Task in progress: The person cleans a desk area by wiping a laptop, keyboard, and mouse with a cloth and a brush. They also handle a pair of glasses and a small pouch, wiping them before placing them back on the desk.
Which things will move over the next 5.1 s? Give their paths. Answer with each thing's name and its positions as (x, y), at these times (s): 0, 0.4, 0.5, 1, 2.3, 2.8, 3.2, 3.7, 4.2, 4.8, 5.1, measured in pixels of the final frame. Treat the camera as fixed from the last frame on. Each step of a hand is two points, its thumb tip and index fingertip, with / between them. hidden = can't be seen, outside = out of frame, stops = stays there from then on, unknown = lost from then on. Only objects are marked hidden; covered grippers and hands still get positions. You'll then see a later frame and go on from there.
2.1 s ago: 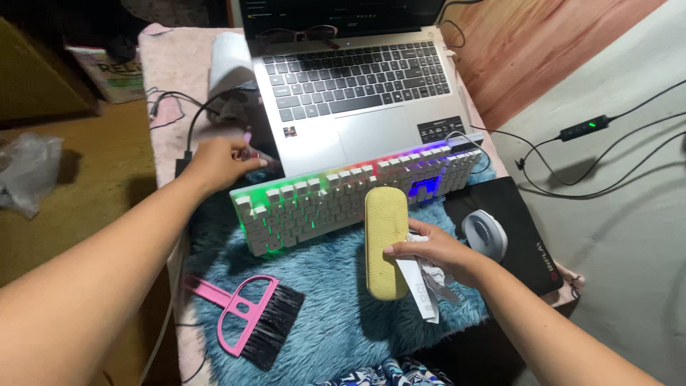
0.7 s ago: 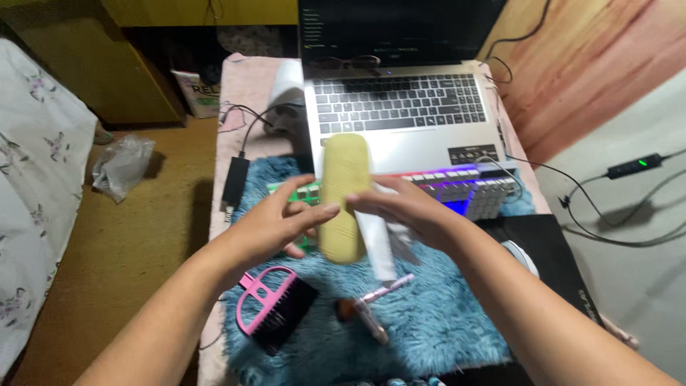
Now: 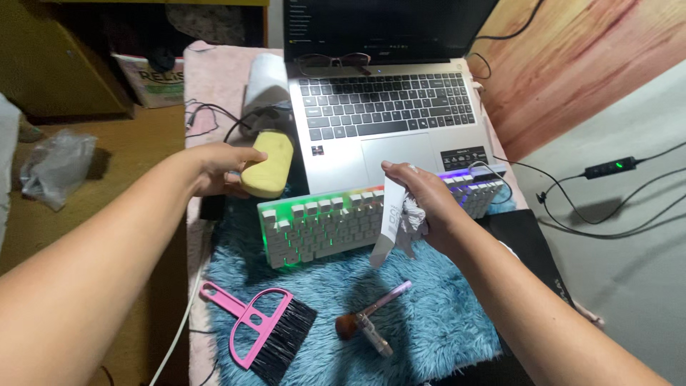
yellow glasses case: (269, 164) (284, 162) (285, 161) (281, 167) (298, 177) stops
white printed paper leaflet: (389, 220) (389, 227) (390, 228) (387, 231) (473, 283) (455, 277) (431, 265) (424, 255) (424, 250) (461, 305) (470, 304)
crumpled white wiping cloth: (411, 223) (410, 229) (410, 230) (410, 237) (495, 291) (496, 290) (477, 285) (470, 257) (476, 265) (474, 276) hidden
makeup brush with lilac handle: (371, 309) (371, 309) (371, 309) (371, 309) (371, 306) (355, 294) (359, 215) (399, 198) (397, 188) (426, 202) (415, 205)
small rose-gold cosmetic bottle: (375, 336) (375, 336) (375, 336) (375, 336) (356, 314) (341, 300) (338, 236) (373, 218) (375, 212) (402, 228) (416, 237)
left hand: (262, 155)/(263, 170) (286, 174)/(285, 174) (285, 177)/(284, 175) (272, 182)/(264, 170) (370, 340)/(360, 318) (354, 325)/(342, 313) (384, 263)/(367, 261) (419, 251)/(409, 246) (424, 236)/(407, 236) (453, 279)/(423, 248) (452, 284)/(441, 279)
right hand: (387, 166)/(382, 179) (387, 177)/(384, 188) (387, 178)/(383, 190) (389, 182)/(384, 195) (490, 236)/(467, 254) (484, 250)/(475, 254) (466, 249)/(451, 241) (473, 219)/(459, 213) (488, 222)/(448, 219) (451, 253)/(422, 239) (452, 268)/(423, 234)

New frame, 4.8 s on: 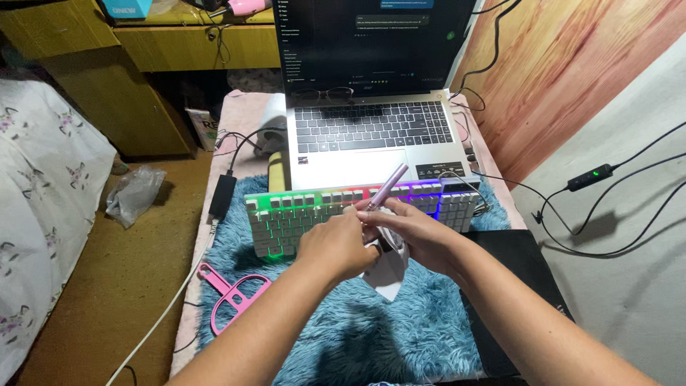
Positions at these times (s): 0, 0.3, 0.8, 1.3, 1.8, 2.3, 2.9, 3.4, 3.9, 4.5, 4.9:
white printed paper leaflet: (386, 270) (389, 267) (391, 262) (380, 250) (364, 261) (359, 270) (382, 210) (403, 189) (486, 192) (487, 183) (461, 178)
crumpled white wiping cloth: (394, 242) hidden hidden hidden (425, 236) (402, 269) (435, 262) (424, 232) (350, 131) (344, 146) (360, 112)
makeup brush with lilac handle: (381, 195) (365, 194) (386, 195) (391, 197) (432, 195) (366, 239) (417, 232) (420, 210) (519, 211) (526, 193) (499, 184)
small rose-gold cosmetic bottle: (354, 213) (364, 219) (354, 217) (351, 210) (335, 221) (370, 209) (414, 194) (436, 188) (522, 185) (523, 169) (495, 160)
left hand: (378, 246)/(360, 223) (372, 246)/(367, 245) (373, 239)/(369, 238) (366, 221)/(362, 239) (343, 242)/(341, 242) (348, 252)/(343, 244) (364, 210)/(372, 204) (423, 240)/(410, 222) (365, 142)/(353, 126) (335, 154)/(338, 147) (377, 133)/(384, 120)
right hand: (364, 215)/(356, 214) (364, 227)/(358, 210) (367, 218)/(358, 212) (382, 194)/(358, 211) (419, 183)/(403, 194) (351, 242)/(347, 235) (428, 200)/(404, 200) (448, 197)/(427, 189) (525, 189)/(500, 191) (523, 175)/(497, 180) (496, 170)/(472, 175)

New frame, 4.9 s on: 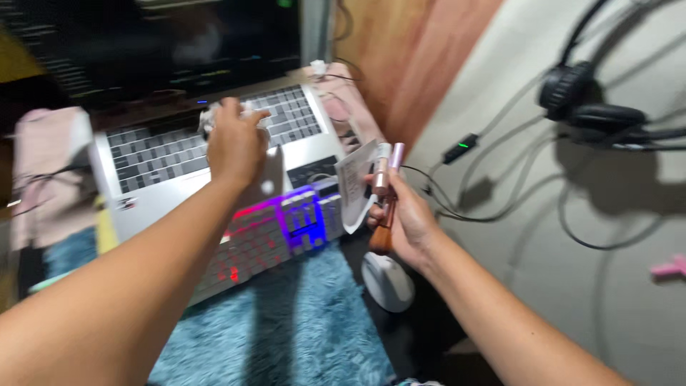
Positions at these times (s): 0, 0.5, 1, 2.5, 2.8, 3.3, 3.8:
white printed paper leaflet: (357, 187) (381, 186) (364, 188) (375, 201) (351, 202) (338, 212) (319, 212)
crumpled white wiping cloth: (227, 118) (256, 119) (196, 124) (225, 117) (158, 174) (135, 178) (131, 155)
makeup brush with lilac handle: (389, 199) (414, 200) (394, 202) (408, 214) (386, 214) (371, 224) (354, 225)
small rose-gold cosmetic bottle: (382, 169) (408, 171) (387, 173) (400, 184) (376, 185) (363, 193) (344, 194)
left hand: (258, 141)/(263, 123) (294, 152)/(291, 126) (213, 152)/(219, 123) (242, 162)/(255, 123) (186, 203)/(194, 174) (151, 192)/(161, 180) (143, 164)/(153, 158)
right hand: (394, 172)/(369, 180) (418, 175)/(394, 182) (397, 173)/(372, 183) (412, 186)/(387, 195) (389, 186)/(363, 198) (373, 195)/(348, 206) (358, 196)/(332, 208)

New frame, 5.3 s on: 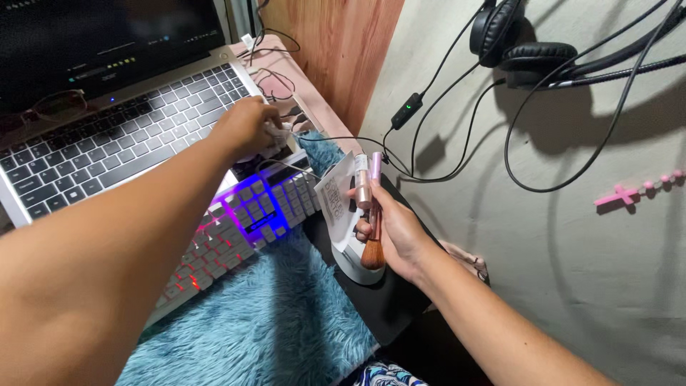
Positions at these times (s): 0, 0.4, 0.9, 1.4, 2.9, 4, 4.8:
white printed paper leaflet: (339, 199) (353, 188) (357, 181) (345, 178) (247, 228) (288, 187) (252, 201)
crumpled white wiping cloth: (274, 135) (273, 151) (247, 86) (256, 70) (145, 184) (151, 157) (67, 173)
makeup brush with lilac handle: (374, 211) (388, 198) (391, 191) (378, 187) (290, 229) (327, 184) (295, 197)
small rose-gold cosmetic bottle: (363, 181) (378, 169) (380, 164) (367, 160) (269, 203) (307, 159) (273, 174)
left hand: (266, 139)/(274, 128) (276, 161)/(279, 148) (256, 113)/(268, 87) (263, 92)/(261, 64) (164, 217)/(124, 170) (169, 186)/(140, 144) (35, 202)/(39, 189)
right hand: (375, 183)/(350, 196) (390, 171)/(364, 183) (393, 164)/(367, 178) (379, 162)/(355, 177) (282, 200)/(261, 221) (316, 158)/(299, 179) (285, 172)/(271, 197)

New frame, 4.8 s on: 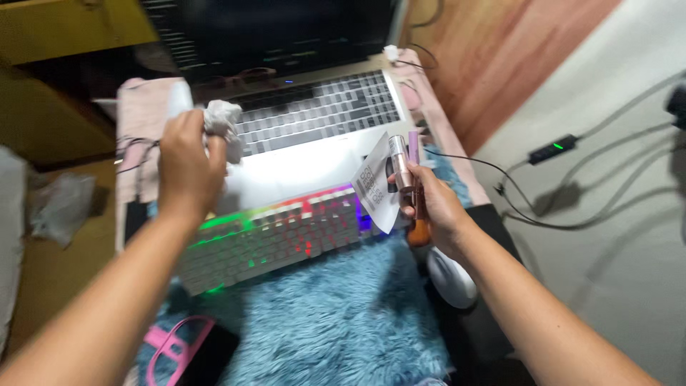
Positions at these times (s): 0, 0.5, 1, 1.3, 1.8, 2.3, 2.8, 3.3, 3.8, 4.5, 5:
white printed paper leaflet: (375, 184) (262, 241) (22, 247) (18, 245) (123, 230) (142, 222) (107, 225) (103, 267) (129, 274) (158, 270) (374, 291)
crumpled white wiping cloth: (223, 127) (282, 331) stops
makeup brush with lilac handle: (416, 190) (315, 225) (270, 223) (210, 209) (239, 187) (231, 192) (205, 189) (106, 169) (154, 219) (165, 215) (165, 215)
small rose-gold cosmetic bottle: (401, 164) (267, 216) (199, 210) (120, 198) (140, 186) (167, 201) (165, 207) stops
left hand: (218, 143)/(222, 134) (238, 236)/(241, 227) (22, 206)/(50, 193) (39, 180)/(67, 178) (150, 192)/(154, 177) (163, 208)/(181, 193) (133, 202)/(151, 190) (126, 200)/(147, 203) (156, 247)/(153, 255) (126, 222)/(137, 228) (168, 348)/(179, 317)
right hand: (414, 164)/(392, 184) (286, 210)/(282, 229) (210, 225)/(220, 218) (142, 207)/(166, 204) (215, 178)/(213, 175) (219, 197)/(215, 165) (195, 193)/(195, 172) (124, 185)/(120, 169) (255, 178)/(255, 203) (151, 270)/(163, 255) (338, 261)/(348, 262)

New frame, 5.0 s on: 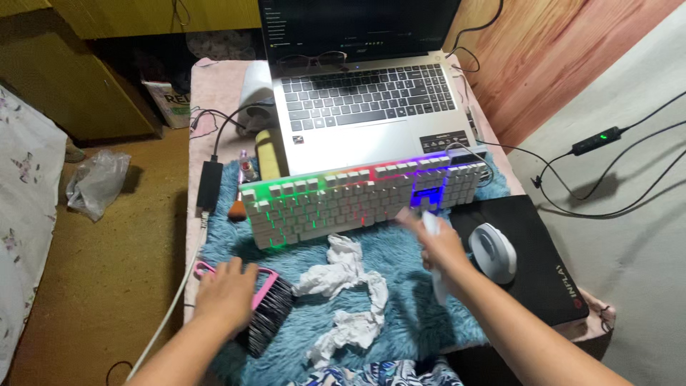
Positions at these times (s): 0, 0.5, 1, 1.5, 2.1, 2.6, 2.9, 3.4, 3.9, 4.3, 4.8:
white printed paper leaflet: (435, 255) (468, 231) (552, 249) (527, 250) (531, 262) (536, 278) (541, 279) (587, 304) (640, 305) (592, 311) (572, 314)
pink hand broom with black bristles: (253, 298) (253, 298) (253, 298) (253, 298) (245, 317) (216, 317) (277, 269) (516, 231) (513, 207) (530, 224) (525, 205)
white computer mouse: (492, 253) (492, 253) (492, 253) (507, 258) (514, 267) (516, 279) (523, 279) (541, 278) stops
left hand: (245, 292)/(254, 266) (340, 285)/(341, 256) (409, 279)/(407, 252) (279, 272)/(275, 248) (223, 316)/(219, 293) (196, 331)/(181, 319) (254, 297)/(250, 280) (488, 247)/(502, 230) (514, 222)/(508, 216) (512, 223)/(515, 220) (516, 228)/(515, 220)
right hand: (404, 226)/(409, 230) (457, 234)/(470, 234) (535, 247)/(538, 251) (512, 265)/(523, 241) (511, 278)/(523, 249) (511, 285)/(526, 257) (518, 284)/(532, 259) (564, 306)/(578, 274) (619, 299)/(626, 283) (583, 317)/(578, 292) (580, 329)/(562, 295)

